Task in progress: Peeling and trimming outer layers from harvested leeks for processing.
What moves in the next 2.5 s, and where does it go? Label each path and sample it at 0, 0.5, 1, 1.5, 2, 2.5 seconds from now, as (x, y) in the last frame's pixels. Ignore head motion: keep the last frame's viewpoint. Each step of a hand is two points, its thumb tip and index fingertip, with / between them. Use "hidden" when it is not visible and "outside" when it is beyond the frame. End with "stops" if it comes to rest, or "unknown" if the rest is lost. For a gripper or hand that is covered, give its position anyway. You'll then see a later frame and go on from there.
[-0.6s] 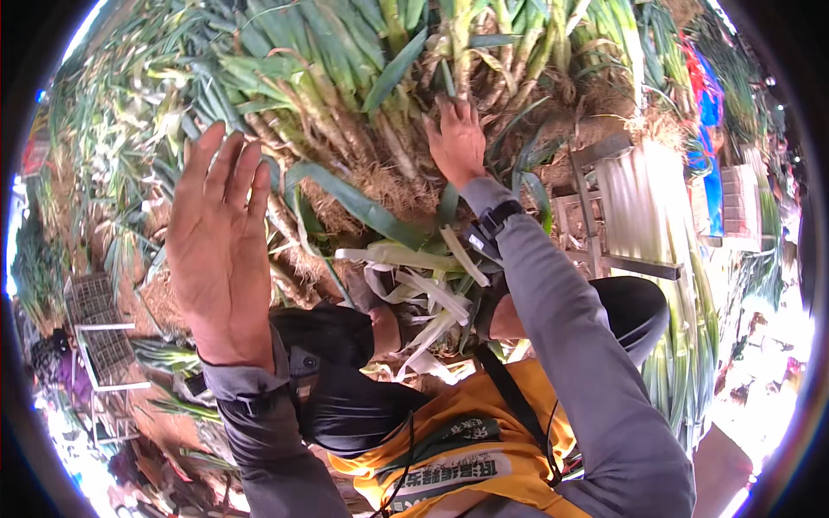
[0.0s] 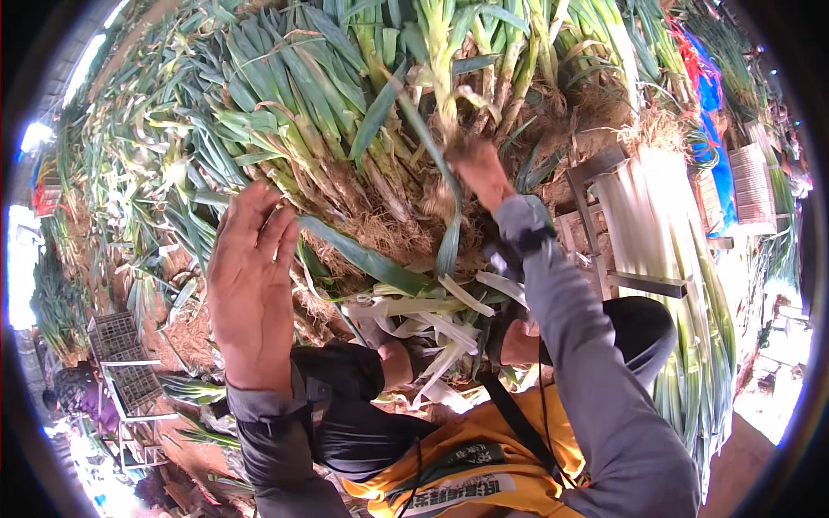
leek with green leaves and roots: (443, 80) (429, 131) (408, 219) (333, 194) (306, 210) (277, 202)
left hand: (219, 236)/(241, 200) (309, 160)/(316, 153) (371, 118)/(380, 124) (275, 125)/(275, 107) (215, 139)/(225, 114) (191, 141)/(200, 130)
right hand: (427, 164)/(435, 158) (448, 240)/(465, 229) (479, 362)/(488, 328) (406, 257)/(394, 194) (435, 203)/(422, 215) (450, 310)/(465, 299)

